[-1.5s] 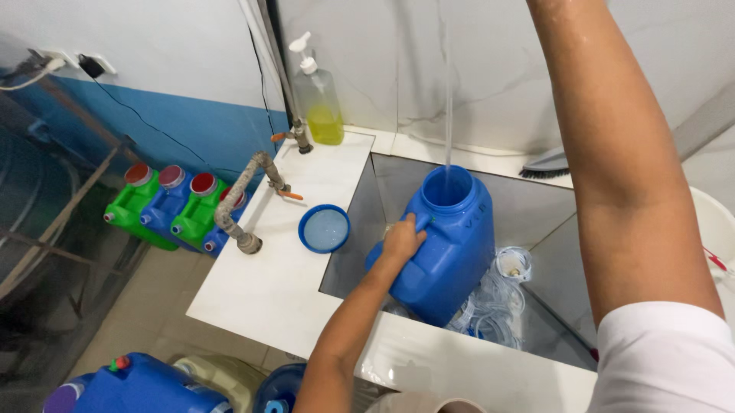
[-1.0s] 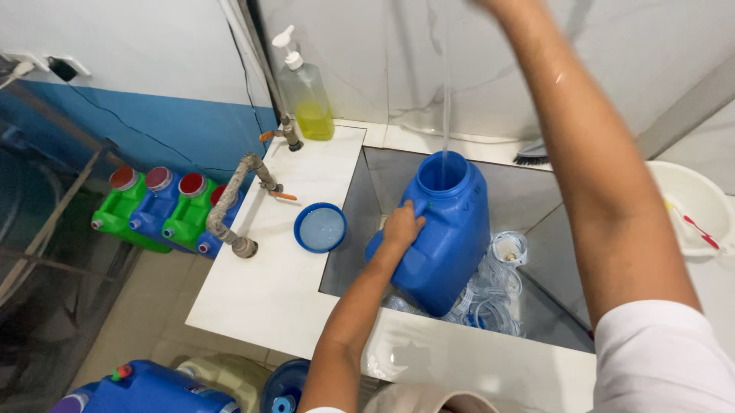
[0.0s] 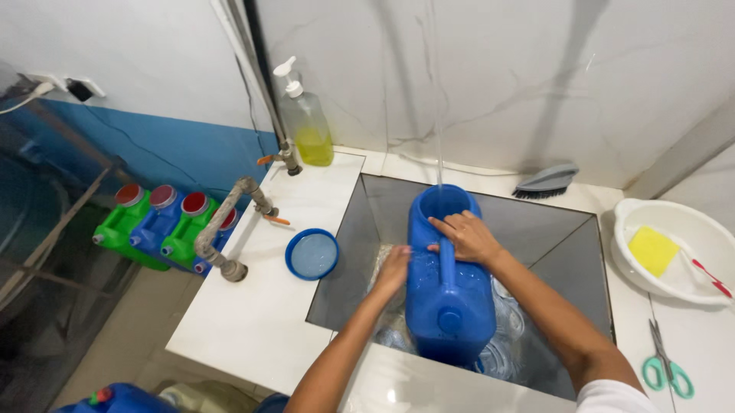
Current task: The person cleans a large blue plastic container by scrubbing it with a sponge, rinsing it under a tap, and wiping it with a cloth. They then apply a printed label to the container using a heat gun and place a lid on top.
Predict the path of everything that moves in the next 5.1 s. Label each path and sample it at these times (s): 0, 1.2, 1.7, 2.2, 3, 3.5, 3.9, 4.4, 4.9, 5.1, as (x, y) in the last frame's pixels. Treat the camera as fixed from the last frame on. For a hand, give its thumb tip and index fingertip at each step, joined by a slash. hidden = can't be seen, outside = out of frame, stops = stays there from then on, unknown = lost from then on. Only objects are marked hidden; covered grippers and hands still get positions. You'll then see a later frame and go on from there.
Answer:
large blue plastic jerrycan: (448, 281) (316, 182) (425, 176) (508, 217) (549, 231) (507, 236) (531, 240) (513, 205) (535, 201) (462, 256)
long orange valve lever: (277, 219) hidden hidden (278, 220) (256, 203) (256, 204) (260, 207) (276, 221) stops
left hand: (408, 242)/(413, 244) (193, 289)/(224, 274) (240, 190)/(259, 179) (283, 184)/(270, 188) (261, 191)/(254, 183) (263, 192)/(250, 183) (271, 200)/(250, 185) (309, 185)/(318, 181) (277, 189)/(283, 174) (340, 182)/(334, 161)
right hand: (426, 247)/(424, 213) (363, 60)/(395, 41) (489, 147)/(491, 145) (478, 246)/(471, 245) (491, 257)/(485, 254) (491, 258)/(486, 256) (489, 256)/(484, 253) (482, 232)/(475, 228) (585, 219)/(589, 214) (553, 217)/(582, 207)

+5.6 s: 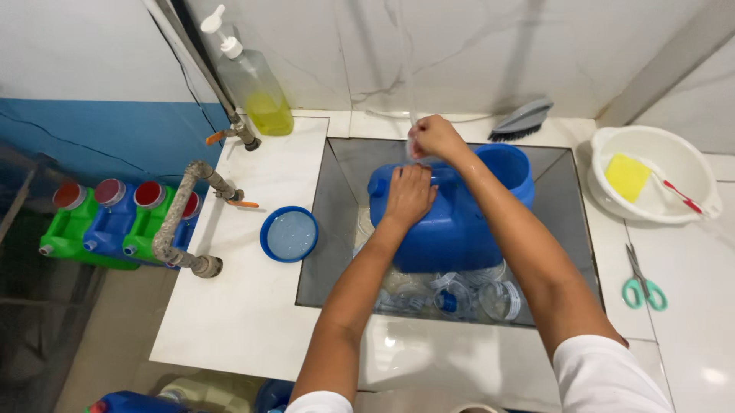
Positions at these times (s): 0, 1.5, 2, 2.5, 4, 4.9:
large blue plastic jerrycan: (454, 215) (424, 235) (347, 132) (403, 110) (547, 183) (528, 173)
long orange valve lever: (243, 204) (243, 204) (243, 204) hidden (213, 187) (219, 195)
left hand: (436, 185)/(428, 166) (404, 195)/(409, 210) (305, 227)/(333, 224) (147, 156)/(181, 136) (220, 174)/(203, 161) (236, 183)/(202, 166)
right hand: (411, 137)/(407, 137) (413, 211)/(395, 180) outside (483, 89)/(475, 79) (485, 207)/(476, 198) (481, 204)/(471, 198)

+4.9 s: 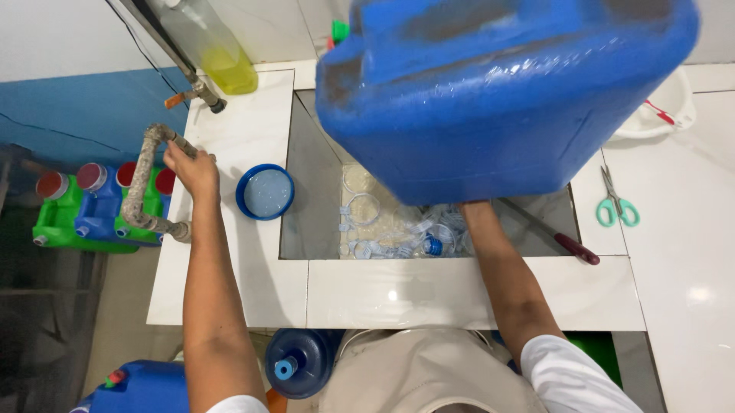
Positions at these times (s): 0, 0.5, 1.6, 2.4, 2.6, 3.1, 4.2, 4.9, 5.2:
large blue plastic jerrycan: (494, 98) (497, 92) (502, 70) (495, 66) (560, 60) (592, 90) outside outside outside
long orange valve lever: (184, 155) (184, 155) (220, 169) stops
left hand: (198, 140)/(160, 125) (201, 140)/(163, 127) (248, 98)/(241, 65) (420, 159)/(408, 117) (427, 127)/(426, 67) (454, 109)/(481, 83) outside outside outside
right hand: (450, 136)/(441, 132) (457, 118)/(447, 113) (482, 94)/(467, 87) (595, 90)/(574, 84) (647, 145)/(632, 140) (718, 234)/(711, 217) outside outside outside

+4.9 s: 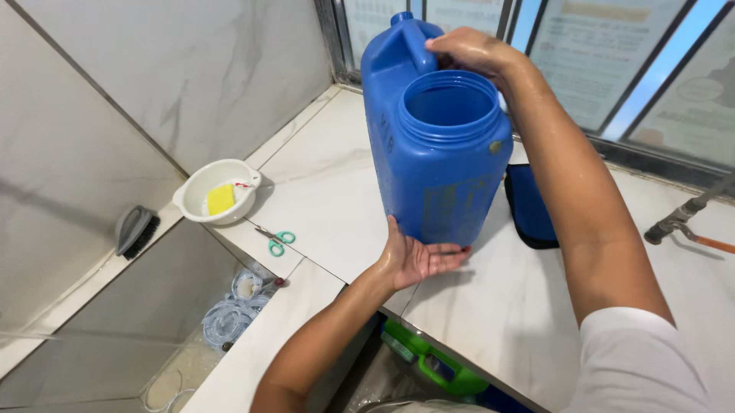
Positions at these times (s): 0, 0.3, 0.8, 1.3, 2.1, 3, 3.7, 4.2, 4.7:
large blue plastic jerrycan: (434, 143) (431, 144) (439, 147) (436, 178) stops
round blue lid: outside outside outside outside outside outside outside (57, 392) (87, 324)
translucent white lid liner disc: outside outside outside outside outside outside outside outside (53, 368)
left hand: (392, 210)/(445, 229) (395, 223)/(430, 257) (395, 228)/(430, 258) (361, 244)/(375, 246) outside outside outside outside (44, 346)/(58, 343)
right hand: (429, 38)/(425, 57) (508, 102)/(497, 109) (479, 131)/(467, 132) (500, 244)/(504, 234) (51, 329)/(57, 332) (17, 321)/(27, 325) outside outside (104, 341)/(88, 346)

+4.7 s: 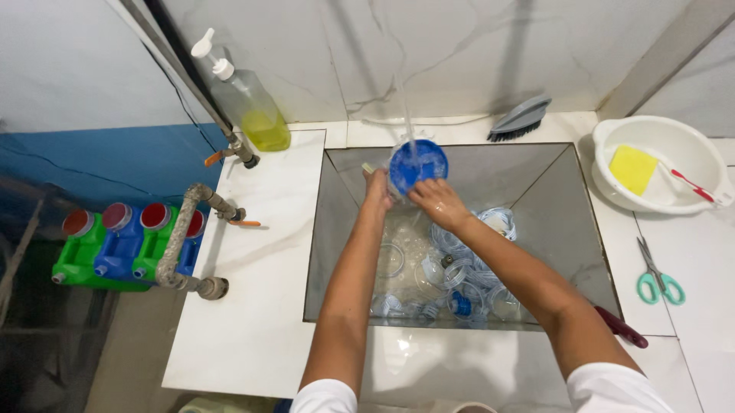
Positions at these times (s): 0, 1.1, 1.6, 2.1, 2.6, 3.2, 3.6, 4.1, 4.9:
round blue lid: (418, 168) (417, 221) (453, 240) outside outside hidden hidden hidden outside
translucent white lid liner disc: (371, 172) (305, 158) (429, 222) (603, 311) hidden hidden hidden hidden hidden
left hand: (387, 157)/(389, 159) (323, 149)/(311, 141) (255, 156)/(252, 169) (585, 262)/(586, 233) outside outside outside outside outside
right hand: (422, 197)/(410, 189) (413, 204)/(415, 196) (461, 224)/(464, 214) (611, 401)/(615, 370) outside unknown

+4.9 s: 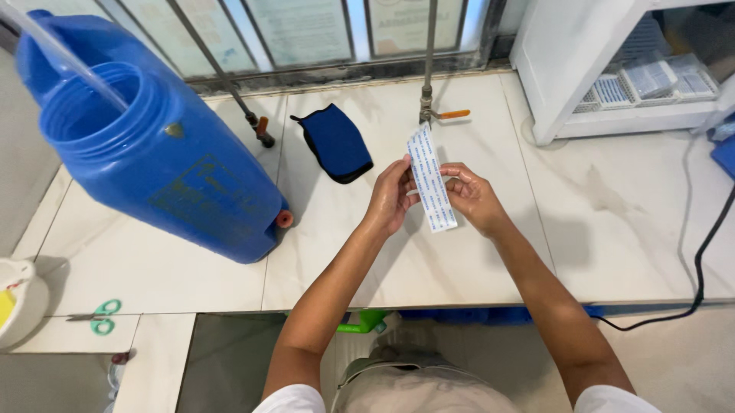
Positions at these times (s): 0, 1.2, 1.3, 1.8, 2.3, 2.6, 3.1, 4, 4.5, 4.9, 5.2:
round blue lid: (423, 180) (415, 173) (414, 173) (419, 173) (453, 147) (479, 123) (426, 129) (339, 126) (346, 120) (356, 118) (368, 134)
printed shrink label band: (431, 179) (405, 173) (405, 173) (411, 172) (453, 147) (480, 123) (428, 127) (338, 125) (346, 120) (350, 136) (353, 148)
red and black heat gun: hidden hidden hidden hidden hidden outside outside (483, 181) (496, 183) (510, 162) (520, 147)
left hand: (407, 159)/(420, 166) (393, 167)/(399, 170) (395, 168)/(401, 170) (402, 170)/(409, 168) (445, 136)/(450, 136) (470, 111)/(470, 112) (418, 117)/(419, 116) (327, 116)/(326, 118) (319, 111)/(324, 110) (313, 118)/(323, 115) (326, 133)/(331, 127)
right hand: (442, 194)/(437, 173) (434, 175)/(434, 145) (432, 177)/(434, 145) (436, 177)/(431, 148) (582, 52)/(587, 30) outside outside (481, 215)/(476, 203) (495, 219)/(489, 209) (519, 200)/(503, 198) (533, 184)/(513, 186)

